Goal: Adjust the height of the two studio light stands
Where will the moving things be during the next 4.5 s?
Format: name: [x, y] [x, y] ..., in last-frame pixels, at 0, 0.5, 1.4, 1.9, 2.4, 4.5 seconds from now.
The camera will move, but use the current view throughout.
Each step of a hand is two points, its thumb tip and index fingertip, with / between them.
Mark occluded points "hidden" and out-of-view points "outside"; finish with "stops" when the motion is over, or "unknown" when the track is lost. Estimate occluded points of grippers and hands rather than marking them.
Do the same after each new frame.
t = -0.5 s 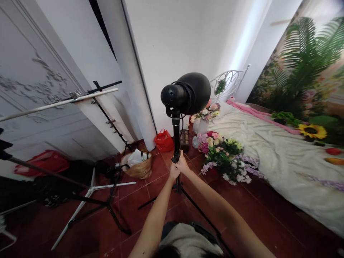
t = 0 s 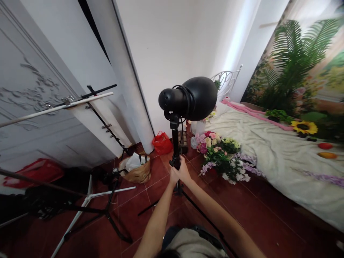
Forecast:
left hand: [182, 167]/[181, 166] [183, 167]/[180, 164] [183, 168]/[180, 164] [183, 167]/[180, 163] [183, 168]/[179, 164] [190, 181]/[182, 173]

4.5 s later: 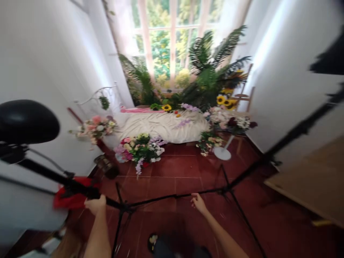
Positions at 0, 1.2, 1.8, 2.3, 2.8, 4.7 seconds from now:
light stand with black and red LED light: [282, 143] [304, 123] [301, 123] [297, 124] [310, 120] hidden
left hand: [109, 194]/[96, 197] [290, 145]/[284, 141] [291, 146]/[284, 148] [287, 146]/[284, 148] [293, 147]/[286, 147] unknown
right hand: [193, 198]/[193, 196] [288, 160]/[290, 160] [284, 155]/[290, 157] [284, 161]/[282, 157] [301, 128]/[325, 117] [293, 170]/[291, 162]

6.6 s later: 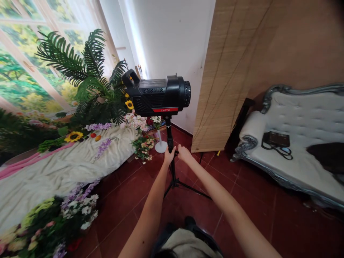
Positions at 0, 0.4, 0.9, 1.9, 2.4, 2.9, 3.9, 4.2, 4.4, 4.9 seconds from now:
left hand: [176, 147]/[174, 148] [175, 147]/[174, 148] [175, 147]/[174, 148] [176, 169]/[173, 167] unknown

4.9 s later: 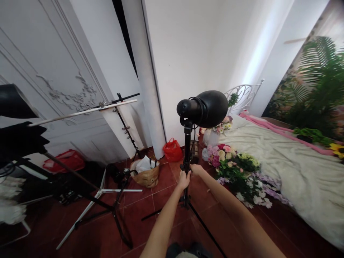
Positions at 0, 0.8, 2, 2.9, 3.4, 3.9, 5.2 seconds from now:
light stand with black dome lamp: [187, 147] [187, 147] [187, 146] [189, 137] [189, 129] [190, 125] [190, 123]
right hand: [191, 171]/[189, 167] [193, 171]/[191, 168] [179, 167]/[186, 159] [181, 159]/[184, 154] [179, 152]/[185, 144] [179, 148]/[185, 140] [190, 186]/[190, 175]

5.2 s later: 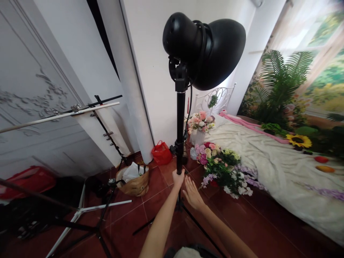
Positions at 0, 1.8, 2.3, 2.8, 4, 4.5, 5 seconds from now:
right hand: [185, 191]/[185, 179] [181, 167]/[183, 171] [185, 170]/[183, 172] [187, 171]/[185, 173] [187, 171]/[185, 168] [183, 166]/[184, 171] [191, 198]/[191, 206]

